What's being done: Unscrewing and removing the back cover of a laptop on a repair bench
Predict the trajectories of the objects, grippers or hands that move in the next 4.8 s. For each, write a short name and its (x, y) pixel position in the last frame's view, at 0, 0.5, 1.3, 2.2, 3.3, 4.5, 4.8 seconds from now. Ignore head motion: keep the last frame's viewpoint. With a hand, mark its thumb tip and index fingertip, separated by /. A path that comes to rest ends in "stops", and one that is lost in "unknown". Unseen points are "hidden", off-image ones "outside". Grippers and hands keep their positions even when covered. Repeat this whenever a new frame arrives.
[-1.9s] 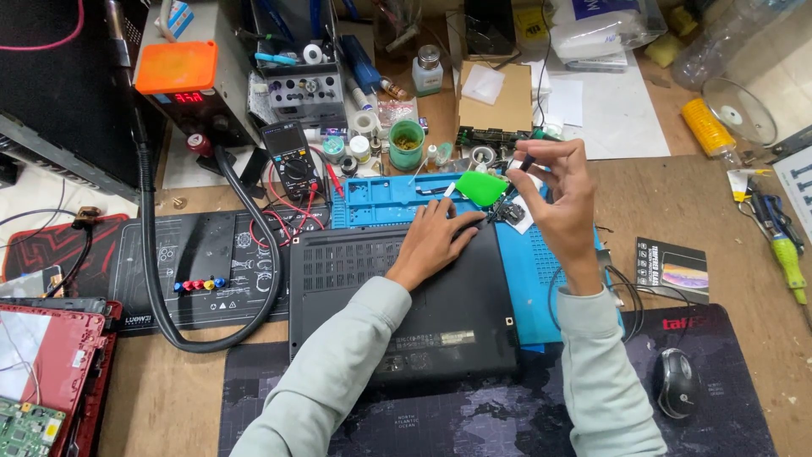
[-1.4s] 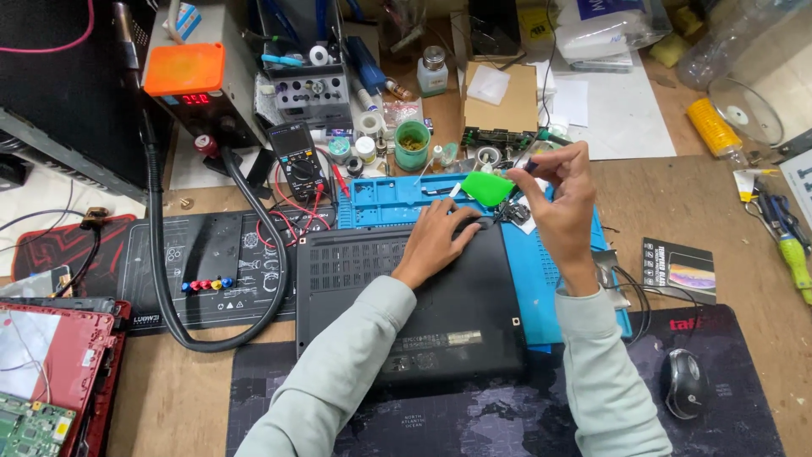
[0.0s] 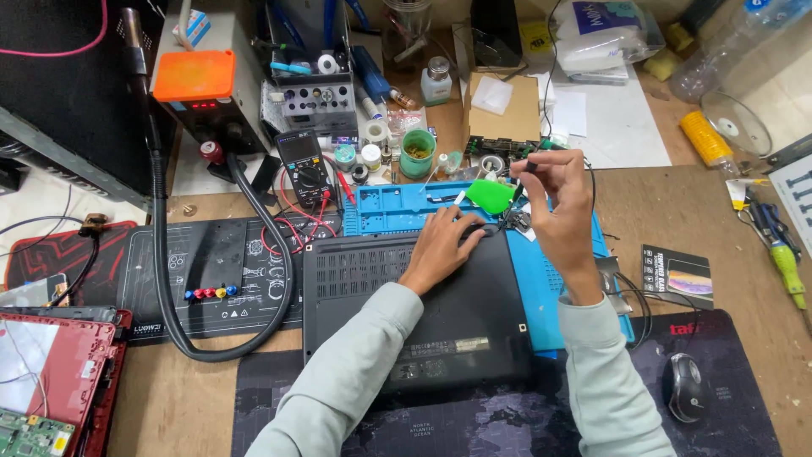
left hand: (482, 233)/(481, 225) (482, 232)/(482, 225) (482, 232)/(481, 225) (482, 232)/(482, 226) (480, 243)/(484, 237) (495, 259)/(467, 275) (491, 254)/(463, 274)
right hand: (521, 172)/(533, 162) (531, 178)/(543, 169) (540, 174)/(556, 163) (529, 181)/(549, 165) (530, 180)/(550, 161) (531, 187)/(549, 172) (532, 186)/(548, 168)

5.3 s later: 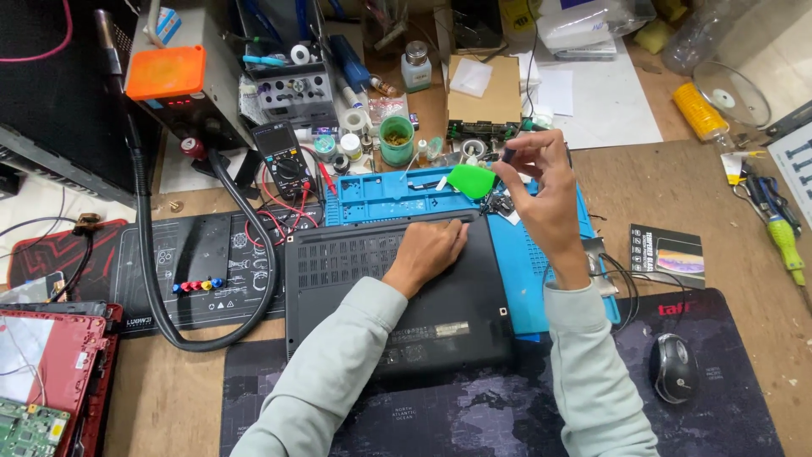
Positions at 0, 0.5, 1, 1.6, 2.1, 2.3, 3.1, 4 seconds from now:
black precision screwdriver: (496, 179) (502, 173) (519, 167) (547, 163) (527, 169) (506, 173) (441, 188) (481, 174)
left hand: (466, 229)/(452, 241) (465, 225)/(461, 210) (461, 222)/(454, 219) (440, 202)/(436, 187) (443, 209)/(441, 199) (420, 206)/(422, 200) (419, 207)/(430, 204) (436, 199)/(439, 196)
right hand: (497, 165)/(514, 144) (518, 157)/(533, 131) (535, 149)/(554, 123) (562, 143)/(585, 119) (541, 150)/(560, 125) (523, 153)/(541, 133) (455, 179)/(460, 171) (503, 158)/(515, 149)

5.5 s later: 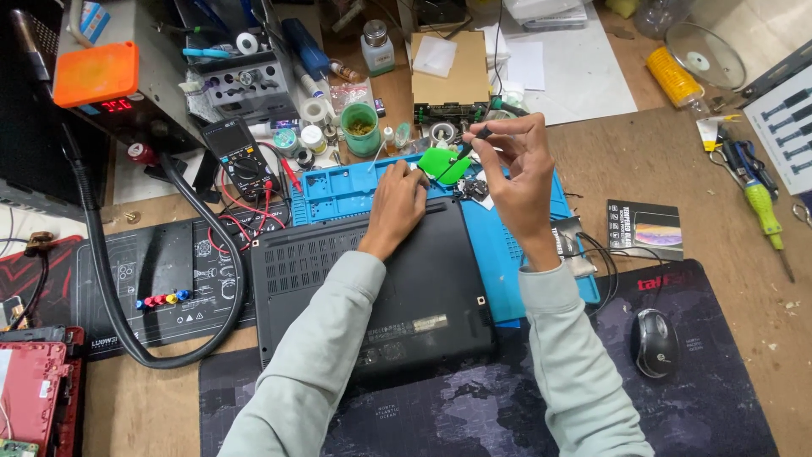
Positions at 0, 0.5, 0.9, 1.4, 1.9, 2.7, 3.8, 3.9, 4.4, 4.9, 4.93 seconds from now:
black precision screwdriver: (459, 156) (462, 156) (461, 156) (466, 154) (466, 154) (388, 228) (367, 253) (363, 250) (362, 246) (371, 241) (371, 241)
left hand: (419, 186)/(424, 190) (418, 192)/(426, 194) (422, 191)/(430, 197) (385, 188)/(403, 191) (389, 193)/(406, 194) (366, 249)/(386, 227) (377, 272)/(381, 260) (379, 264)/(381, 259) (385, 259)/(382, 260) stops
right hand: (477, 140)/(491, 128) (480, 139)/(494, 127) (478, 140)/(493, 129) (484, 136)/(498, 124) (484, 139)/(497, 126) (412, 211)/(422, 194) (378, 232)/(385, 220) (364, 230)/(375, 218) (356, 233)/(361, 229) (372, 225)/(377, 216) (370, 227)/(373, 218)

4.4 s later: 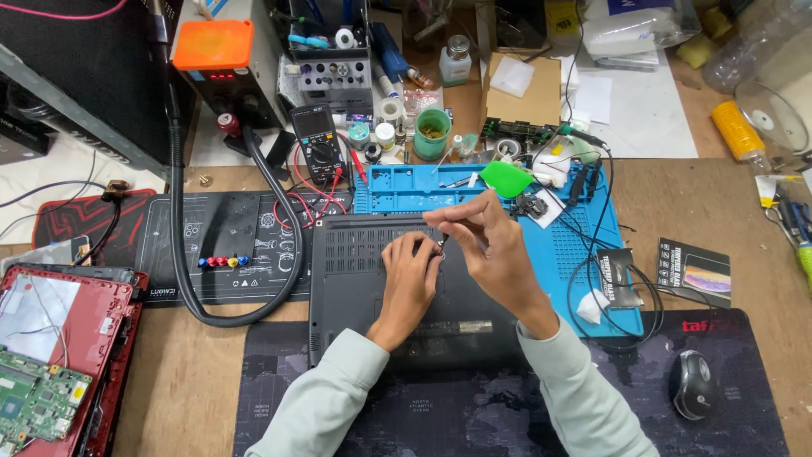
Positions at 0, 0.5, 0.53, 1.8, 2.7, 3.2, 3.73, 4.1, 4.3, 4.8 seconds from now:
right hand: (441, 224)/(448, 221) (454, 219)/(462, 211) (452, 220)/(458, 212) (450, 222)/(471, 213) (444, 221)/(456, 212) (451, 220)/(469, 209) (458, 216)/(466, 204) (456, 220)/(466, 208) (450, 221)/(462, 206) (446, 221)/(463, 203)

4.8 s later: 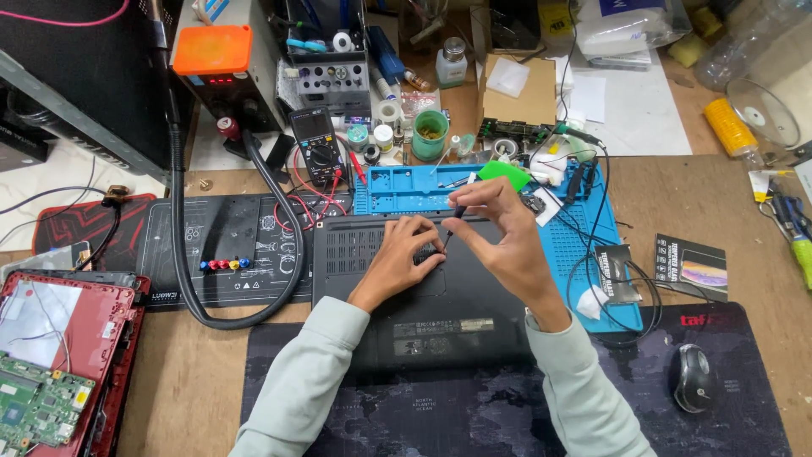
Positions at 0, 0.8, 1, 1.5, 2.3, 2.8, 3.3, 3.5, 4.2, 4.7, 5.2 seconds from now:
black precision screwdriver: (452, 227) (454, 226) (452, 229) (449, 228) (459, 221) (545, 197) (558, 204) (560, 203) (561, 199) (567, 200) (554, 202)
left hand: (440, 258)/(437, 254) (442, 258)/(437, 254) (441, 257)/(437, 253) (441, 259)/(437, 254) (441, 253)/(437, 252) (441, 251)/(436, 252) (443, 251)/(432, 252) (442, 251)/(435, 249) (445, 226)/(447, 223) (475, 197)/(474, 199) (471, 194)/(472, 198)
right hand: (447, 219)/(463, 201) (461, 215)/(466, 205) (457, 219)/(466, 208) (453, 220)/(462, 199) (471, 207)/(478, 190) (559, 178)/(577, 162) (566, 184)/(584, 172) (571, 183)/(587, 172) (570, 178)/(585, 166) (574, 178)/(588, 169) (556, 183)/(568, 172)

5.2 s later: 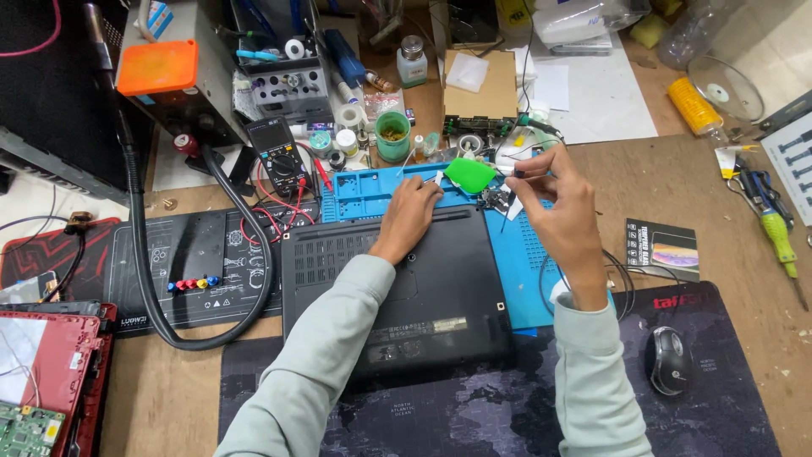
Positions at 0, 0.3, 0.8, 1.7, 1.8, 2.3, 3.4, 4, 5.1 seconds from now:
black precision screwdriver: (510, 198) (509, 200) (504, 212) (508, 230) (508, 230) (511, 228) (495, 233) (489, 235) (503, 230)
left hand: (439, 194)/(441, 197) (453, 224)/(443, 205) (454, 253)/(448, 215) (450, 257)/(447, 224) stops
right hand: (511, 179)/(521, 167) (508, 181)/(519, 165) (506, 180)/(505, 156) (488, 247)/(487, 226) (489, 247)/(487, 225) (491, 250)/(487, 224) (484, 250)/(486, 215) (488, 255)/(485, 219) (493, 243)/(490, 221)

